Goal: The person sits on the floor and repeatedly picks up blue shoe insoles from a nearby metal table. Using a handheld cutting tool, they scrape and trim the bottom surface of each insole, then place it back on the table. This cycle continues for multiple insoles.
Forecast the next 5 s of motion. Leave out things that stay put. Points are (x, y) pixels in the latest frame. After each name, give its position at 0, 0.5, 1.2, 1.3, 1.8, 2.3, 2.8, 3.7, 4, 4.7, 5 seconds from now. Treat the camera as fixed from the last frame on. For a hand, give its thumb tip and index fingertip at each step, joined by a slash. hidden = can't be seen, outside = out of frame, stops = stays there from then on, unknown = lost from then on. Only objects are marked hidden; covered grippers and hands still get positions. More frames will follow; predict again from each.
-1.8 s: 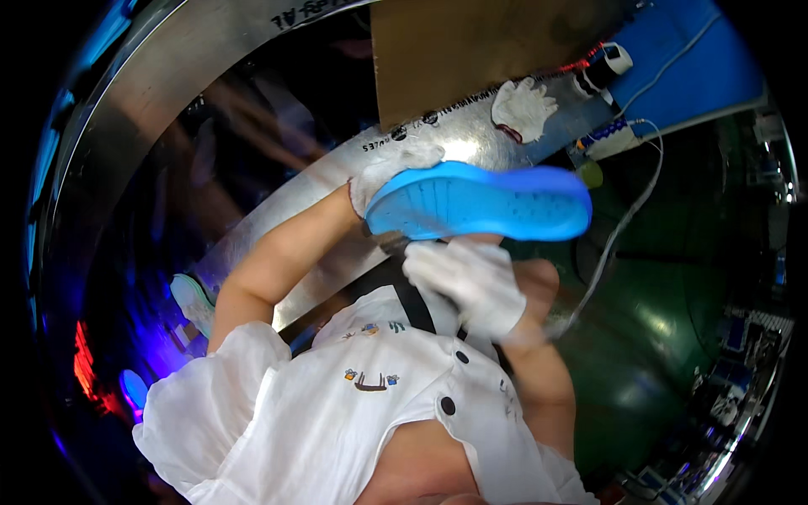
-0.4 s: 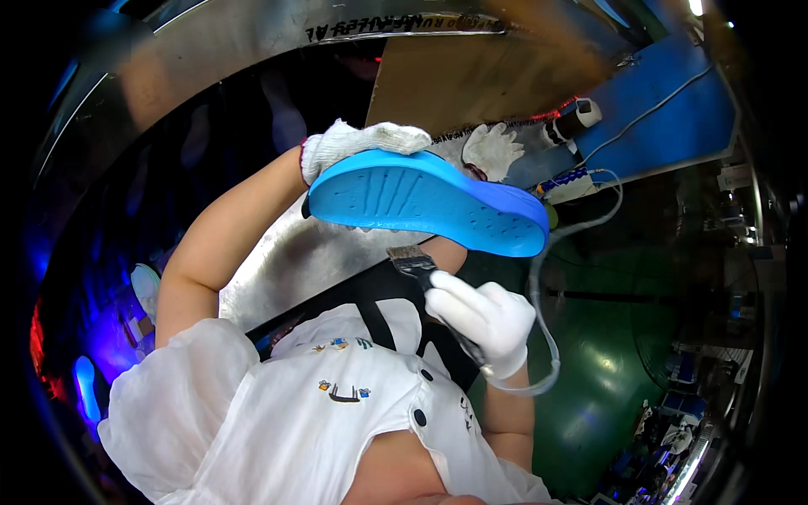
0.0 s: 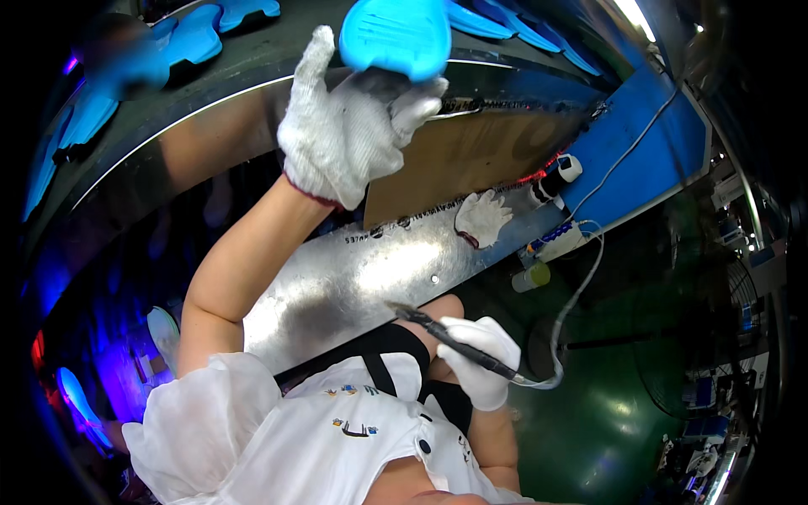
black brush with feed tube: (454, 341) (446, 340) (471, 308) (453, 292) (403, 315) (451, 305) (407, 348) (426, 337) (420, 337) (443, 359) (464, 339)
blue shoe sole: (395, 34) outside hidden hidden hidden hidden hidden hidden hidden hidden hidden
blue shoe sole: hidden (170, 47) (396, 263) (394, 276) (394, 272) (413, 279) (408, 263) (429, 279) (438, 300) (430, 289) (429, 274)
left hand: (362, 64)/(438, 95) (251, 26)/(244, 22) (374, 333)/(365, 325) (375, 335)/(368, 324) (361, 262)/(402, 282) (370, 269)/(428, 291) (370, 255)/(429, 269) (402, 242)/(433, 269) (419, 257)/(429, 268) (425, 250)/(432, 250) (419, 229)/(433, 236)
right hand: (437, 350)/(448, 333) (431, 343)/(444, 328) (464, 304)/(467, 300) (446, 289)/(450, 286) (395, 310)/(401, 304) (424, 305)/(435, 293) (398, 330)/(400, 322) (404, 342)/(408, 327) (408, 352)/(405, 335) (436, 351)/(435, 337) (456, 350)/(447, 331)

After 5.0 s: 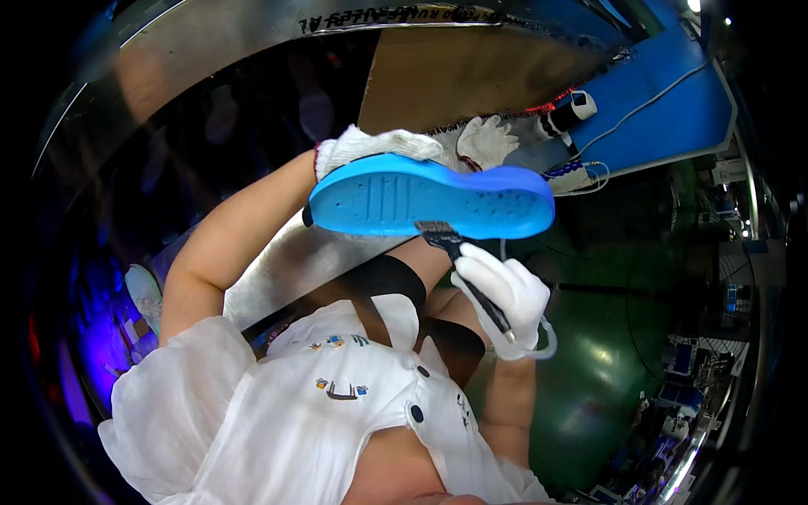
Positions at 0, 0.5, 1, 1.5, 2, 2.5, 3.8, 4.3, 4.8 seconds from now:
black brush with feed tube: (470, 278) (465, 283) (489, 263) (492, 257) (436, 208) (438, 243) (403, 268) (420, 252) (420, 275)
blue shoe sole: (429, 201) (439, 171) hidden hidden hidden hidden hidden hidden hidden
blue shoe sole: hidden hidden hidden outside (381, 198) (395, 194) (414, 172) (413, 175) (435, 233)
left hand: (417, 150)/(432, 158) (389, 118)/(449, 138) outside (269, 119)/(260, 93) (350, 233)/(352, 219) (349, 195)/(397, 209) (381, 184)/(412, 191) (347, 164)/(402, 179) (399, 182)/(423, 201)
right hand: (460, 290)/(451, 268) (444, 278)/(463, 263) (475, 263)/(485, 250) (475, 252)/(483, 240) (428, 204)/(430, 202) (412, 229)/(418, 225) (386, 265)/(396, 253) (399, 255)/(405, 242) (398, 289)/(397, 270)

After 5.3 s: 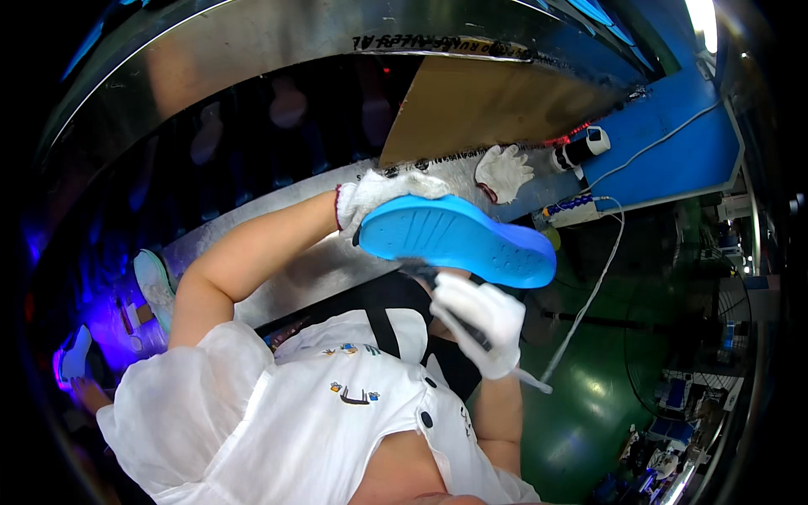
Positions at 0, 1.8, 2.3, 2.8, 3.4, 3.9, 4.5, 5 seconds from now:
black brush with feed tube: (452, 309) (467, 293) (497, 280) (423, 220) (428, 305) (390, 308) (414, 298) (419, 315)
blue shoe sole: (454, 240) outside hidden hidden hidden hidden hidden hidden
blue shoe sole: hidden hidden (381, 150) (397, 215) (428, 218) (429, 202) (442, 208) (449, 250)
left hand: (438, 184)/(447, 206) outside (376, 282)/(382, 268) (367, 215)/(396, 239) (379, 206)/(440, 229) (375, 196)/(441, 221) (393, 174)/(441, 209) (426, 196)/(440, 214)
right hand: (441, 305)/(442, 289) (452, 294)/(463, 280) (492, 277)/(497, 269) (409, 215)/(415, 216) (415, 291)/(418, 274) (398, 295)/(401, 279) (413, 311)/(412, 298) (417, 318)/(414, 298)

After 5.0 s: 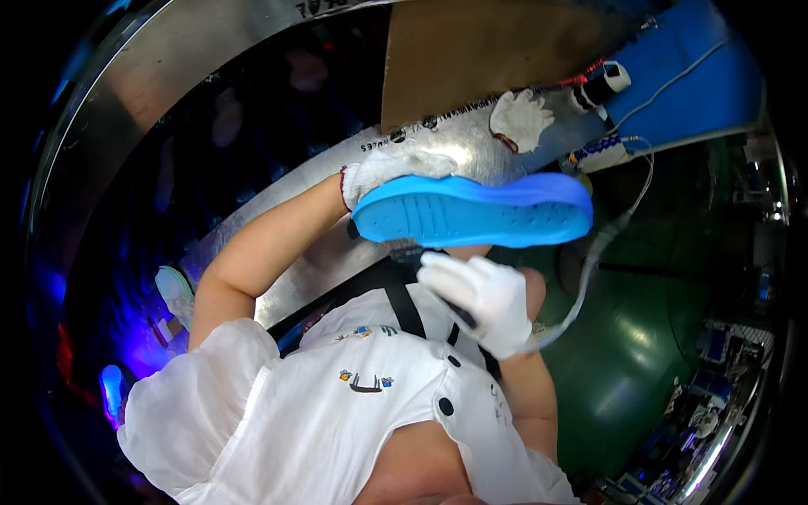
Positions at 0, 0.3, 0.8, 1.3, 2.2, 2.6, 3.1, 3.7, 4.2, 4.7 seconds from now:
black brush with feed tube: (442, 290) (453, 296) (481, 287) (508, 278) (510, 272) (521, 241) (482, 197) (482, 222) (401, 283) (484, 221)
blue shoe sole: (470, 212) (467, 212) (459, 190) (447, 164) hidden hidden hidden hidden hidden hidden
blue shoe sole: hidden hidden hidden hidden hidden hidden (418, 188) (427, 181) (453, 168) (445, 163)
left hand: (436, 156)/(456, 173) (458, 166)/(469, 175) (434, 145)/(453, 146) (411, 100)/(444, 138) unknown
right hand: (441, 293)/(434, 273) (460, 294)/(450, 278) (489, 290)/(478, 273) (508, 277)/(505, 259) (492, 266)/(507, 250) (508, 243)/(514, 226) (477, 193)/(479, 191) (438, 220)/(442, 214) (413, 262)/(411, 248) (441, 227)/(450, 213)

